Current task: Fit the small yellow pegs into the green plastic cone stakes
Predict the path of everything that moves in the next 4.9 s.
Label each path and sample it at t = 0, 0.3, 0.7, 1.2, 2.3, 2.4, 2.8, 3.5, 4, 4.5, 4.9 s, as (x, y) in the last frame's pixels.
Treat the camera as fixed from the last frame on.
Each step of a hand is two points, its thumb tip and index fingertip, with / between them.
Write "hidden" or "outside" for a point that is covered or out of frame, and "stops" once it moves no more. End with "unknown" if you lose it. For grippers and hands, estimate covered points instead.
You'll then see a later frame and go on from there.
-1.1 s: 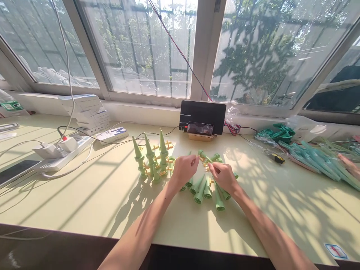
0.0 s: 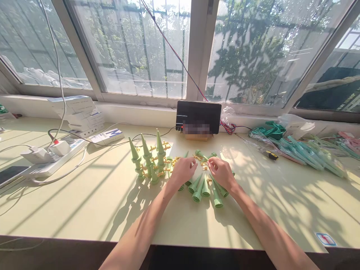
green plastic cone stake: (201, 155) (201, 155) (199, 154) (200, 150) (200, 161) (201, 159) (194, 150) stops
left hand: (196, 164)/(196, 167) (198, 165)/(198, 171) (198, 166)/(198, 172) (196, 164)/(197, 169) (196, 165)/(201, 159) (196, 163)/(199, 158) (195, 157)/(195, 155) (199, 157)/(197, 156) stops
right hand: (209, 162)/(208, 165) (207, 160)/(205, 159) (203, 155)/(202, 154) (203, 154)/(201, 150) (203, 159)/(203, 152) (205, 157)/(206, 148) (209, 165)/(206, 165) (207, 178)/(202, 171) (205, 173)/(202, 171) (206, 170)/(205, 176) (208, 169)/(204, 173)

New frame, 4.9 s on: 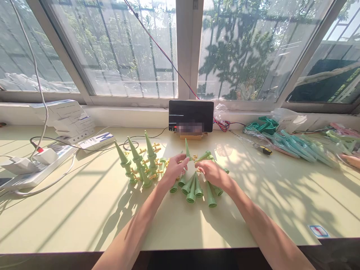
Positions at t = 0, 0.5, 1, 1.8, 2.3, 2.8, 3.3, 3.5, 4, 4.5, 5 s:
green plastic cone stake: (187, 150) (187, 151) (188, 152) (188, 152) (188, 151) (191, 152) (191, 152) (191, 151) (191, 151) (193, 152) (194, 153)
small yellow peg: (201, 178) (201, 178) (200, 175) (198, 167) (197, 159) stops
right hand: (202, 169)/(198, 173) (201, 169)/(197, 169) (200, 178)/(197, 174) (203, 172)/(202, 176) (202, 161)/(196, 163) (201, 159)/(195, 161) (200, 158)/(195, 161) (201, 158)/(195, 161) (201, 159)/(195, 159) (200, 158)/(197, 160) (201, 158)/(198, 163)

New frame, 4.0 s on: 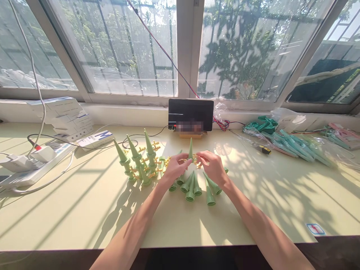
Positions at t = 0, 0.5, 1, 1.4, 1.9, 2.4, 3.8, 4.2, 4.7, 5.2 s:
left hand: (194, 160)/(193, 157) (194, 160)/(194, 156) (194, 160)/(194, 154) (194, 159)/(194, 157) (195, 160)/(195, 157) (194, 161)/(197, 156) (194, 160)/(195, 165) (193, 159)/(196, 162) (194, 161)/(197, 158) (195, 161)/(197, 156)
right hand: (200, 157)/(194, 158) (199, 157)/(196, 159) (200, 157)/(197, 162) (198, 155)/(197, 160) (200, 156)/(199, 164) (198, 156)/(201, 166) (196, 158)/(198, 167) (198, 159)/(200, 167) (198, 159)/(201, 168) (196, 157)/(197, 165)

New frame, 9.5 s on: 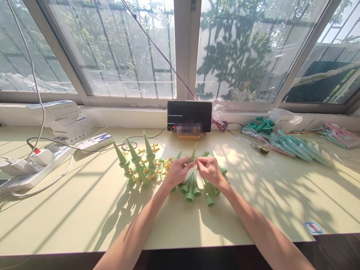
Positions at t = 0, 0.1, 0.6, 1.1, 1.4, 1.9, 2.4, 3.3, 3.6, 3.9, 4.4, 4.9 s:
green plastic cone stake: (193, 154) (193, 154) (193, 155) (193, 155) (193, 155) (193, 155) (193, 155) (189, 165) stops
left hand: (194, 163)/(196, 163) (194, 163)/(197, 163) (194, 163)/(197, 163) (195, 162)/(195, 168) (195, 163)/(194, 168) (194, 163)/(194, 167) (194, 162)/(194, 166) (193, 166)/(190, 166) (192, 163)/(189, 169) (185, 157)/(186, 164) (186, 159)/(186, 167) (177, 156)/(180, 158)
right hand: (196, 160)/(200, 171) (196, 160)/(200, 171) (196, 160)/(200, 171) (195, 160)/(199, 171) (196, 160)/(199, 171) (196, 160)/(200, 171) (195, 159)/(199, 170) (200, 153)/(200, 162) (200, 153)/(201, 164) (202, 152)/(202, 160) (202, 155)/(198, 156) (194, 160)/(191, 161)

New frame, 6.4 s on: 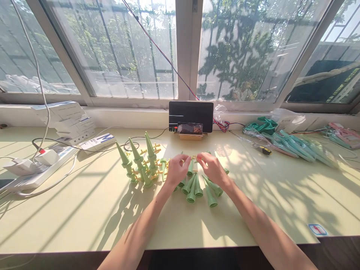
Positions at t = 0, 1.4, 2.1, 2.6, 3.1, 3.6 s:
green plastic cone stake: (191, 167) (191, 167) (191, 165) (190, 157) (191, 152) (191, 151)
left hand: (190, 157)/(190, 161) (190, 159)/(190, 163) (194, 168)/(192, 166) (192, 158)/(190, 158) (192, 157)/(190, 155) (193, 159)/(191, 154)

